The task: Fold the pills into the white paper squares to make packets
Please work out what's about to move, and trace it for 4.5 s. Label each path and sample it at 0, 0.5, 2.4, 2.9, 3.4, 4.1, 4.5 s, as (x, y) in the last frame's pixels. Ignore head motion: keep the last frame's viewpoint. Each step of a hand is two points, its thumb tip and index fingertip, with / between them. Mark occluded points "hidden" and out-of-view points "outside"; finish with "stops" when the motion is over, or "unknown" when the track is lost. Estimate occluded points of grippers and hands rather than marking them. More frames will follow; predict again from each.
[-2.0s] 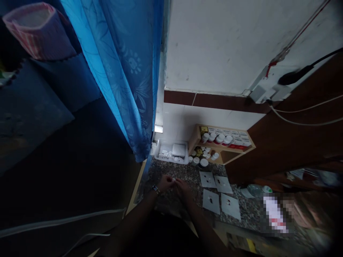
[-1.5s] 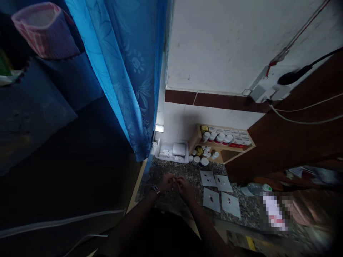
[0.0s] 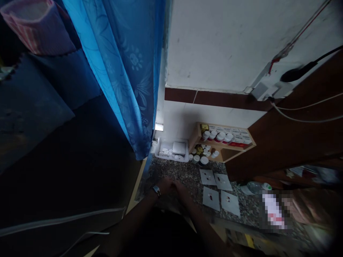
small folded white paper packet: hidden (172, 183) (174, 187) (173, 184) (179, 167) hidden hidden
right hand: (173, 187)/(170, 185) (173, 187)/(171, 187) (171, 188)/(176, 193) (172, 185)/(174, 189) (181, 165)/(180, 167) (189, 166)/(188, 164) (198, 181)/(201, 180)

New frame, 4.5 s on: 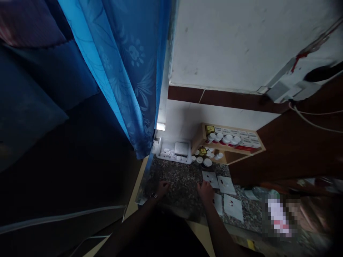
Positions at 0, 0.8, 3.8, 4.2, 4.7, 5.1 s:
white paper square with pills: (211, 179) (179, 187) (174, 190) stops
left hand: (170, 184)/(171, 186) (170, 202)/(173, 194) (171, 199)/(173, 198) (171, 197)/(171, 196) unknown
right hand: (200, 184)/(203, 183) (177, 203)/(175, 196) (180, 199)/(175, 195) (173, 196)/(169, 191) (181, 197)/(177, 193) unknown

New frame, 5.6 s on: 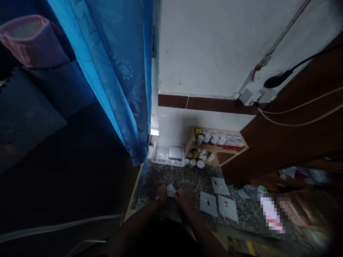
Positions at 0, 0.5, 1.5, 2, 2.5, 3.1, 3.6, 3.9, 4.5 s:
left hand: (166, 191)/(166, 193) (167, 191)/(168, 190) (170, 198)/(170, 196) (170, 203)/(168, 203) (166, 194)/(169, 194) (166, 194)/(166, 191) (166, 189)/(167, 190) (168, 190)/(167, 191) (166, 195)/(167, 196)

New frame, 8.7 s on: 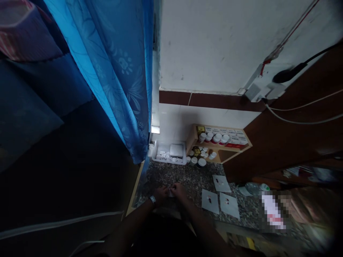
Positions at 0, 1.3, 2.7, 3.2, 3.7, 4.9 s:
left hand: (167, 197)/(169, 196) (168, 202)/(171, 197) (168, 205)/(172, 197) (169, 199)/(169, 198) (169, 196)/(169, 198) (170, 193)/(170, 194)
right hand: (172, 189)/(172, 189) (172, 201)/(168, 195) (174, 194)/(174, 194) (168, 195)/(168, 196) unknown

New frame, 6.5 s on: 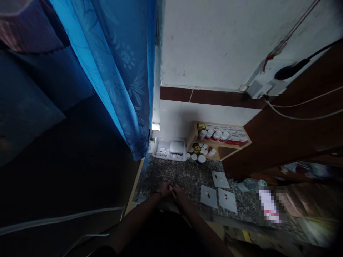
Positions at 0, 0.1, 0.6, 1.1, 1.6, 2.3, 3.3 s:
left hand: (171, 191)/(170, 190) (171, 190)/(171, 189) (170, 190)/(170, 192) (171, 189)/(170, 187) (170, 200)/(173, 189) (162, 188)/(164, 184) (164, 187)/(167, 185)
right hand: (172, 192)/(171, 193) (173, 192)/(171, 193) (173, 191)/(172, 193) (172, 189)/(173, 189) (176, 199)/(171, 189) (172, 189)/(171, 188) (180, 173)/(177, 171)

